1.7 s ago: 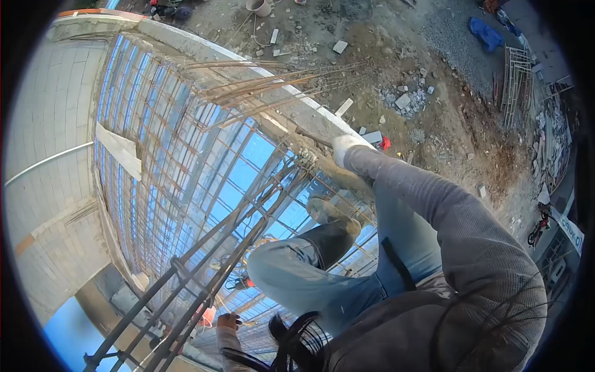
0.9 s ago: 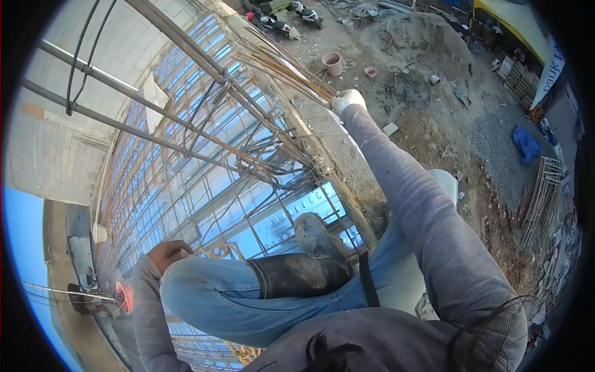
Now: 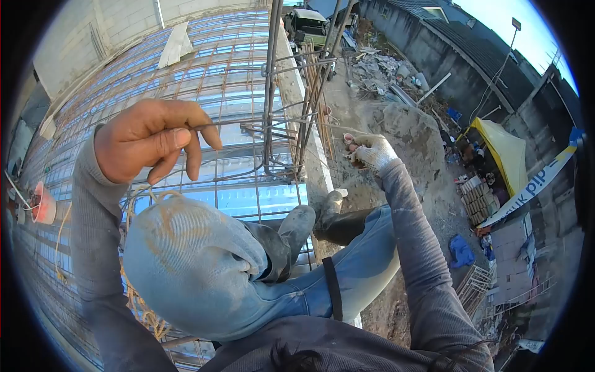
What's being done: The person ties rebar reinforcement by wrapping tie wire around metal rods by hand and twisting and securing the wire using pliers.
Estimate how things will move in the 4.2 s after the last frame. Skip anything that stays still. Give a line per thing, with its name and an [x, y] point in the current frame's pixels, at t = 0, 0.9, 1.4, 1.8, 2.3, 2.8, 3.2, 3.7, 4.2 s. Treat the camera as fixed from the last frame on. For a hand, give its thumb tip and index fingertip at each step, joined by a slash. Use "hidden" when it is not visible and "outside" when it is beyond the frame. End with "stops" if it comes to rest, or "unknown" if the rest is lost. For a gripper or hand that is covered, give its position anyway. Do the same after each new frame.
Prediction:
thin tie wire: [274, 121] [256, 185] [270, 158] [270, 147] [282, 158] [292, 141] [315, 134] [321, 143] [329, 136]
left hand: [189, 143]/[214, 148] [197, 169]/[199, 169] [247, 188]/[250, 194] [265, 167]/[272, 173] [267, 179]/[272, 185] [281, 162]/[285, 164] [324, 150]/[323, 139] [333, 160]/[332, 147] [357, 147]/[343, 137]
right hand: [350, 148]/[348, 149] [296, 216]/[303, 226] [312, 139]/[319, 134] [303, 133]/[310, 133] [319, 142]/[317, 141] [314, 123]/[312, 124] [321, 130]/[320, 130] [316, 131]/[316, 128] [332, 161]/[340, 153]

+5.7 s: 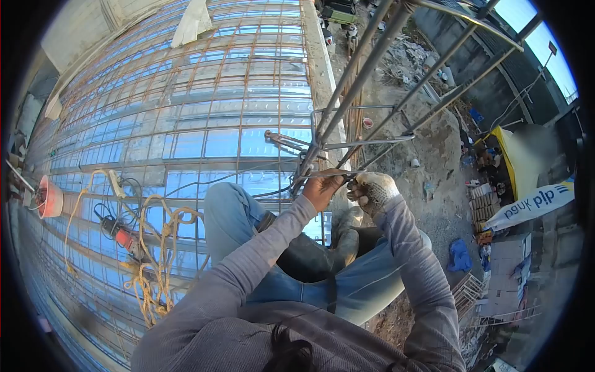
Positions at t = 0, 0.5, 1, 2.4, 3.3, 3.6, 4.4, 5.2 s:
metal pliers: [284, 142] [284, 142] [284, 142] [280, 143] [408, 188] [381, 190] [368, 190] [361, 175]
thin tie wire: [337, 176] [346, 173] [346, 172] [333, 183] [340, 176] [346, 171] [341, 172] [347, 170]
left hand: [343, 179]/[347, 176] [349, 178]/[349, 173] [348, 175]/[348, 174] [348, 181]/[353, 176] [343, 179]/[351, 175] [346, 178]/[352, 170] stops
right hand: [361, 176]/[357, 179] [357, 186]/[364, 176] [362, 184]/[359, 182] [294, 146]/[292, 136] [418, 206]/[415, 195] [402, 212]/[402, 188] [392, 209]/[401, 192] [382, 174]/[384, 166]

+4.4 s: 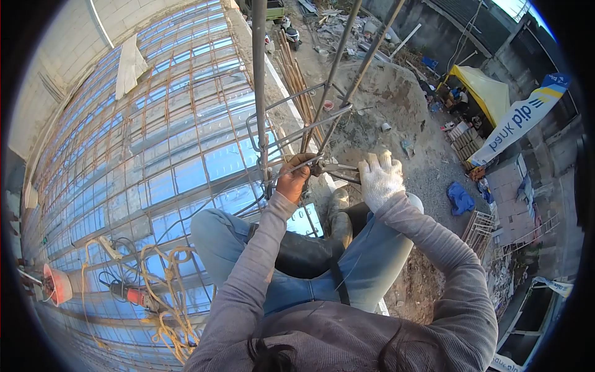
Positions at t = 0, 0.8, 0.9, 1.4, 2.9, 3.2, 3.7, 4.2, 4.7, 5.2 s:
metal pliers: [337, 170] [338, 154] [341, 157] [334, 166] [360, 164] [359, 169] [357, 169] [356, 161] stops
thin tie wire: [303, 164] [308, 159] [309, 160] [324, 171] [393, 176] [349, 163] [332, 200] [313, 238] [304, 220] [298, 220]
left hand: [307, 168]/[312, 156] [312, 168]/[316, 154] [313, 168]/[315, 155] [335, 173]/[332, 162] [335, 148]/[341, 155] [336, 147]/[344, 158] [333, 149]/[343, 159] [336, 147]/[342, 155] stops
right hand: [366, 181]/[368, 162] [346, 151]/[345, 143] [349, 161]/[351, 155] [340, 179]/[342, 176] [387, 179]/[383, 160] [381, 176]/[379, 173] [376, 179]/[376, 177] [379, 174]/[380, 165] [382, 158]/[379, 146] [388, 160]/[389, 145]

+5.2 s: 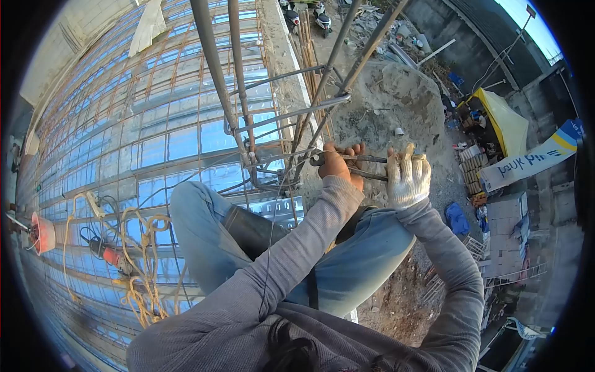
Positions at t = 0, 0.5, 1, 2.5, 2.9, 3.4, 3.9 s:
metal pliers: [356, 165] [363, 178] [324, 236] [379, 204] [314, 289] [282, 273] [293, 267]
thin tie wire: [277, 214] [327, 173] [345, 246] [242, 258] hidden hidden hidden
left hand: [330, 142]/[338, 150] [351, 144]/[355, 155] [309, 211]/[343, 217] [225, 328]/[211, 315] [128, 235]/[124, 233] [202, 273]/[190, 247] [264, 263]/[274, 250]
right hand: [390, 169]/[394, 154] [379, 204]/[382, 196] [316, 275]/[311, 267] [398, 245]/[397, 236] [353, 282]/[349, 276] [313, 277]/[309, 267] [318, 277]/[314, 268]

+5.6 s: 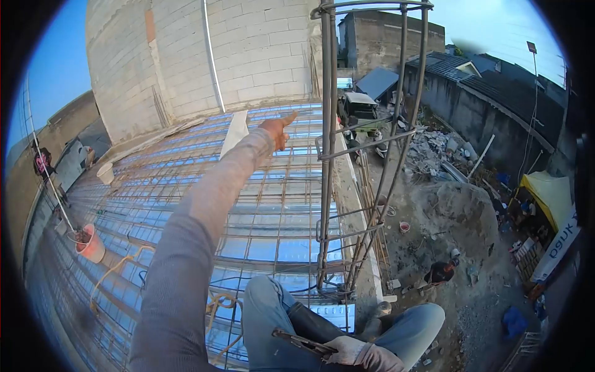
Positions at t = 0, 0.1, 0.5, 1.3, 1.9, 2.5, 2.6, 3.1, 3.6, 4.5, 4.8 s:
metal pliers: [303, 343] [305, 339] [304, 331] hidden hidden hidden [308, 344] stops
thin tie wire: hidden hidden hidden [344, 292] [348, 300] [345, 294] [346, 288] [342, 292] [341, 298] [318, 296] [332, 309]
left hand: [291, 121]/[284, 123] [302, 121]/[306, 105] [280, 136]/[284, 139] [315, 305]/[318, 291] [338, 306]/[338, 296] [334, 296]/[337, 293] [335, 293]/[340, 287] [331, 296]/[335, 291] [335, 299]/[337, 295] [326, 302]/[324, 304] [329, 310]/[327, 311]
right hand: [327, 361]/[321, 357] [325, 359]/[320, 353] [323, 352]/[321, 345] [345, 313]/[348, 305] [338, 318]/[344, 308] [338, 311]/[348, 300] [346, 306]/[351, 296] [340, 303]/[340, 302] [338, 303]/[336, 306] [333, 324]/[342, 308] [335, 313]/[340, 305]

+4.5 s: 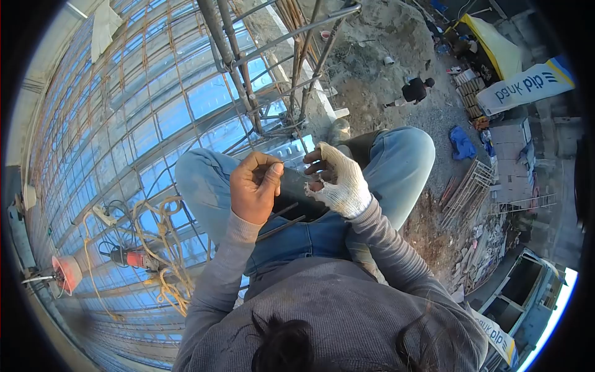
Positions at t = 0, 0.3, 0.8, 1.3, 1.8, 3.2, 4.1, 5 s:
thin tie wire: [265, 158] [293, 168] [311, 189] [309, 96] [301, 104] [307, 121] [308, 139] [315, 134]
left hand: [281, 164]/[280, 167] [290, 171]/[288, 173] [301, 204]/[301, 200] [288, 117]/[289, 108] [295, 112]/[297, 106] [307, 136]/[307, 121] [341, 164]/[339, 149] [314, 174]/[315, 149]
right hand: [305, 190]/[306, 160] [300, 173]/[303, 158] [318, 202]/[316, 197] [337, 86]/[333, 84] [312, 104]/[306, 99] [310, 115]/[307, 116] [311, 118]/[308, 107] [307, 115]/[309, 114]

